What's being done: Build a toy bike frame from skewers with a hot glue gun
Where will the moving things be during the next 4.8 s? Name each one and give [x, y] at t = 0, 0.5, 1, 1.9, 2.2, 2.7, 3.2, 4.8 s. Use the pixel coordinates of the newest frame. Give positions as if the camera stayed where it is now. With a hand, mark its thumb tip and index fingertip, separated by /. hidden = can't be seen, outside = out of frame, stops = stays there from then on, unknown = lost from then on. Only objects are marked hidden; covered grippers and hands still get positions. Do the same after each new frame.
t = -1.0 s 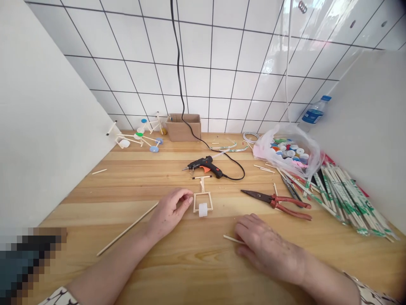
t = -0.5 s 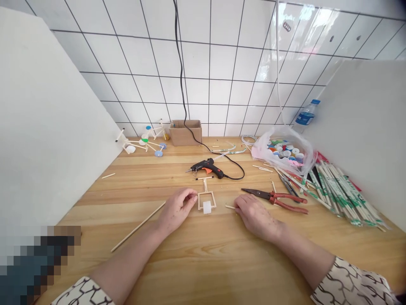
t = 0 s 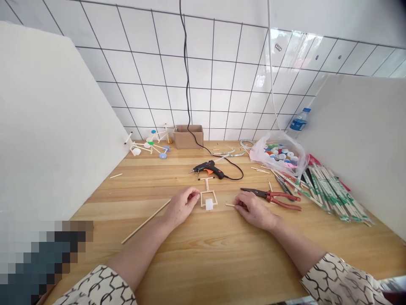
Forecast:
short wooden skewer piece: [233, 205] [233, 206] [213, 199] [198, 188] [199, 189] [198, 189] [199, 189] [195, 188]
black hot glue gun: [209, 168] [209, 168] [209, 168] [207, 166] [207, 166] [209, 156] [231, 151] [235, 176]
left hand: [197, 196]/[199, 197] [198, 195]/[200, 196] [208, 200]/[207, 195] [194, 188]/[193, 190] [195, 188]/[195, 190] [194, 188]/[194, 189] [196, 189]/[197, 190] [193, 186]/[194, 188]
right hand: [237, 206]/[236, 208] [238, 204]/[236, 209] [222, 198]/[222, 203] [216, 175]/[217, 172] [212, 175]/[215, 175] [218, 163]/[218, 163] [235, 156]/[237, 161] [239, 185]/[235, 183]

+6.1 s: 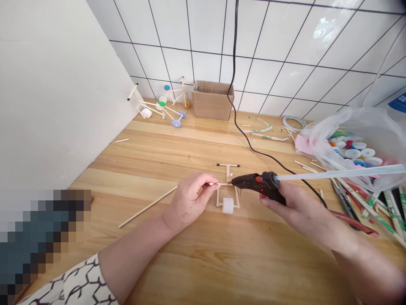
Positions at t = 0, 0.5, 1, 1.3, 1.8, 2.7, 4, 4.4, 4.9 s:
right hand: [262, 198]/[262, 198] [262, 197]/[267, 201] [263, 197]/[266, 201] [264, 198]/[267, 201] [265, 199]/[268, 202] [267, 196]/[269, 199] [264, 199]/[268, 203] stops

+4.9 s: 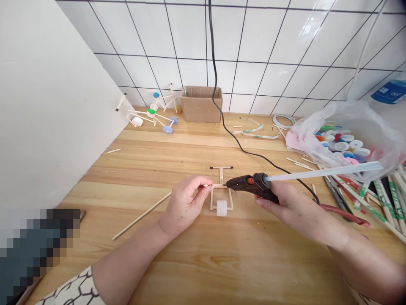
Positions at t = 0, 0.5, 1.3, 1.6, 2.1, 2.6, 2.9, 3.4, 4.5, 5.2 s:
short wooden skewer piece: [214, 186] [219, 187] stops
black hot glue gun: [252, 185] [253, 185] [251, 185] [250, 185] [251, 186] [251, 185] [250, 185] [251, 185] [253, 184] [248, 203]
left hand: [209, 185]/[212, 187] [215, 187]/[217, 191] [219, 186]/[222, 188] stops
right hand: [258, 199]/[263, 201] [258, 197]/[265, 202] [259, 198]/[262, 201] [258, 198]/[260, 199] [258, 198]/[260, 200] [258, 198]/[260, 200] [257, 199]/[260, 203] [257, 197]/[262, 201] [259, 198]/[264, 203] [260, 209]/[247, 205]

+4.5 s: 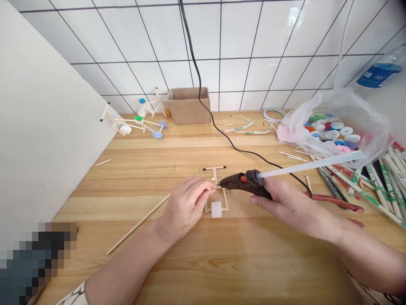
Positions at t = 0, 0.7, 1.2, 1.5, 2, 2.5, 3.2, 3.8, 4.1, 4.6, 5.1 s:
black hot glue gun: [245, 182] [241, 202] [235, 215] [244, 197] [244, 183] [246, 182] [244, 181] [243, 176] [249, 177] [246, 181] [242, 187]
right hand: [252, 196]/[257, 200] [253, 207]/[240, 204] [259, 220]/[242, 219] [260, 206]/[249, 206] [250, 196]/[253, 199] [252, 194]/[259, 198] [250, 195]/[259, 199] [245, 190]/[237, 183] [251, 190]/[241, 180] [249, 195]/[241, 187] [249, 199]/[246, 195]

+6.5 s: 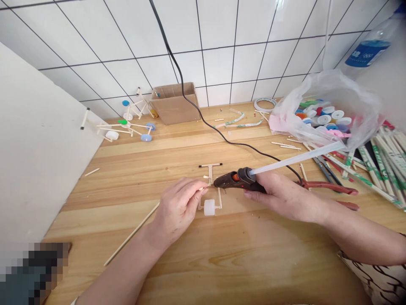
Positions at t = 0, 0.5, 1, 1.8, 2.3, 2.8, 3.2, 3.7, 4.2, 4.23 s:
black hot glue gun: [239, 180] [239, 180] [239, 177] [238, 180] [237, 178] [241, 178] [252, 154] [245, 141] [223, 136] [223, 137]
right hand: [247, 192]/[241, 186] [247, 193]/[241, 187] [246, 190]/[247, 188] [246, 193]/[244, 189] [244, 191]/[243, 187] [247, 191]/[245, 189] [253, 174]/[250, 174] [246, 159]/[248, 155] [224, 146]/[225, 146] [224, 146]/[225, 146]

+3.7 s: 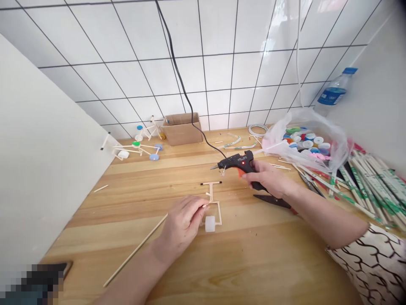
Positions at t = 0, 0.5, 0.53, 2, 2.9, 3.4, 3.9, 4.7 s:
black hot glue gun: [240, 163] [222, 158] [222, 158] [218, 164] stops
right hand: [242, 177]/[244, 175] [223, 165]/[224, 165] [223, 166]/[224, 165] [228, 222]/[223, 221] [226, 222]/[221, 222] [226, 223]/[221, 222] [226, 222]/[222, 223] [203, 206]/[200, 207]

